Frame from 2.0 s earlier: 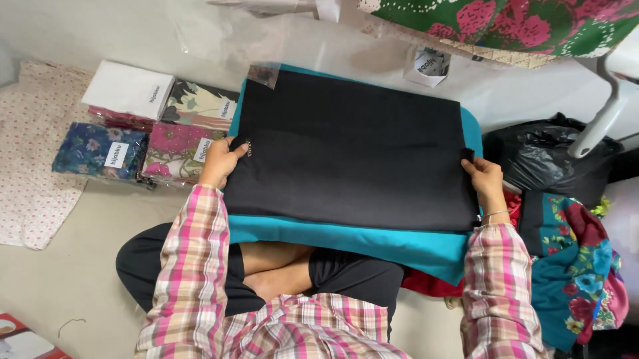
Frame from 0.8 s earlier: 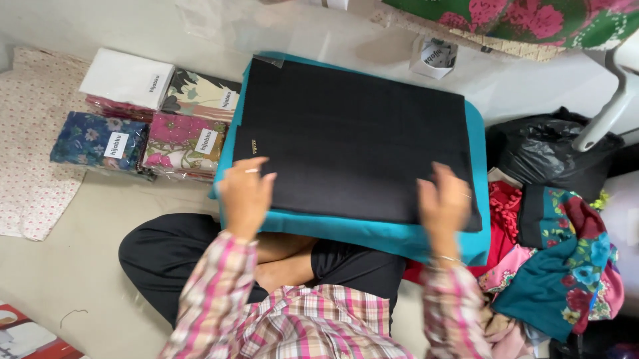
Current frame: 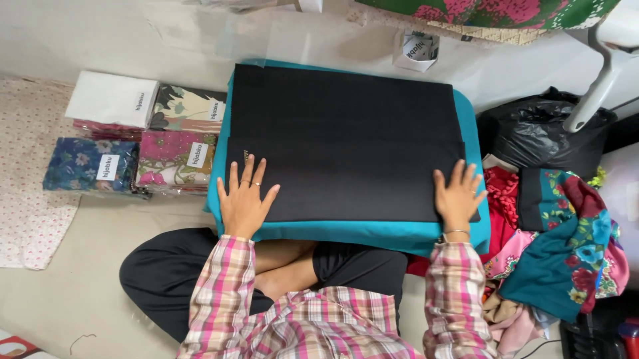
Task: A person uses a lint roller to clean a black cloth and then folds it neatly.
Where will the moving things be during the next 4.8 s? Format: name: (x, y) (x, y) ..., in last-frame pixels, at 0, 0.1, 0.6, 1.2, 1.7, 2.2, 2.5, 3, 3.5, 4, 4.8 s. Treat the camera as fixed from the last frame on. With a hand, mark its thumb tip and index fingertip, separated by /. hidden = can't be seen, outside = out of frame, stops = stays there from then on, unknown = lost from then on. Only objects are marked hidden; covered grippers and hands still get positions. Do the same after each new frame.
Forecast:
white lint roller: (613, 58) (613, 58) (614, 59) (277, 200) (278, 209) (359, 150) (371, 222) (447, 175) (446, 162) (437, 105) (434, 100)
left hand: (276, 187)/(263, 161) (278, 187)/(264, 160) (273, 186)/(259, 160) (235, 192)/(213, 155) (239, 187)/(226, 154) (278, 191)/(260, 162) (282, 194)/(259, 160) (282, 196)/(259, 162) (280, 194)/(259, 163) stops
right hand: (436, 171)/(460, 161) (461, 167)/(487, 163) (595, 83)/(618, 69) (301, 225)/(281, 199) (291, 239)/(283, 210) (355, 176)/(363, 152) (374, 250)/(379, 219) (439, 197)/(449, 177) (442, 185)/(447, 164) (435, 124)/(440, 107) (432, 117)/(436, 102)

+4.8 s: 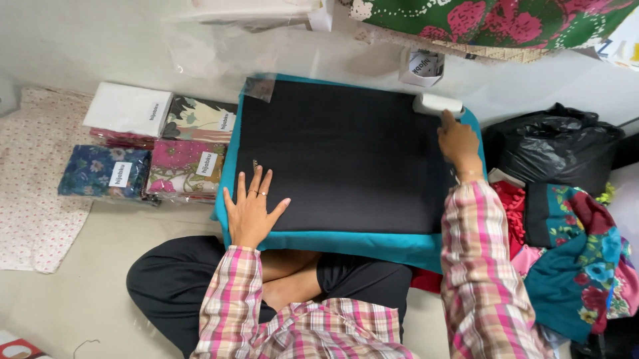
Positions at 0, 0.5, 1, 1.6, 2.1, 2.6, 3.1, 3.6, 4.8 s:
white lint roller: (441, 113) (408, 131) (400, 143) (378, 98) (361, 126) (345, 150) (312, 93) (289, 138) (267, 95)
left hand: (288, 201)/(270, 171) (288, 200)/(270, 171) (287, 200)/(269, 171) (287, 200)/(270, 172) (286, 200)/(269, 172) (285, 199)/(268, 172) (282, 197)/(267, 174) (280, 196)/(267, 173) (274, 193)/(262, 172)
right hand: (440, 129)/(444, 114) (413, 149)/(413, 133) (400, 158)/(400, 145) (376, 121)/(380, 103) (361, 147)/(364, 129) (345, 168)/(346, 150) (315, 114)/(315, 94) (294, 160)/(293, 139) (270, 109)/(269, 92)

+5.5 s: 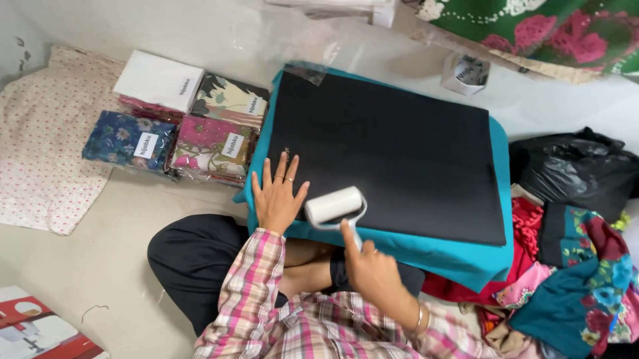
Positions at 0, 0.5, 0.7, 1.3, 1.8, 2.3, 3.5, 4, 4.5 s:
white lint roller: (340, 218) (431, 200) (452, 231) (512, 217) outside outside outside stops
left hand: (307, 184)/(295, 156) (313, 190)/(295, 160) (311, 189)/(293, 160) (308, 187)/(293, 159) (310, 187)/(295, 158) (301, 167)/(291, 142) (274, 193)/(254, 181) (263, 198)/(255, 194) (259, 206)/(246, 201)
right hand: (354, 251)/(347, 220) (418, 228)/(423, 200) (440, 260)/(441, 234) (480, 241)/(489, 218) outside outside (496, 184)/(503, 188) (487, 203)/(497, 197) (494, 216)/(500, 210)

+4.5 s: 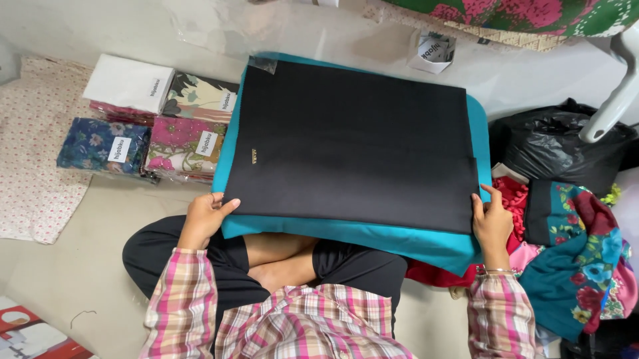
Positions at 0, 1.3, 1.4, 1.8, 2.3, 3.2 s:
black cloth: (352, 147) (356, 147) (356, 146) (355, 135) (351, 175) (346, 178)
left hand: (235, 201)/(223, 196) (262, 91)/(248, 86) (265, 86)/(253, 81) (266, 69)/(262, 62) (213, 196)/(243, 190) (226, 148)/(231, 148)
right hand: (475, 195)/(482, 188) (452, 91)/(458, 91) (455, 90)/(460, 89) (482, 102)/(488, 97) (478, 207)/(472, 194) (478, 188)/(474, 183)

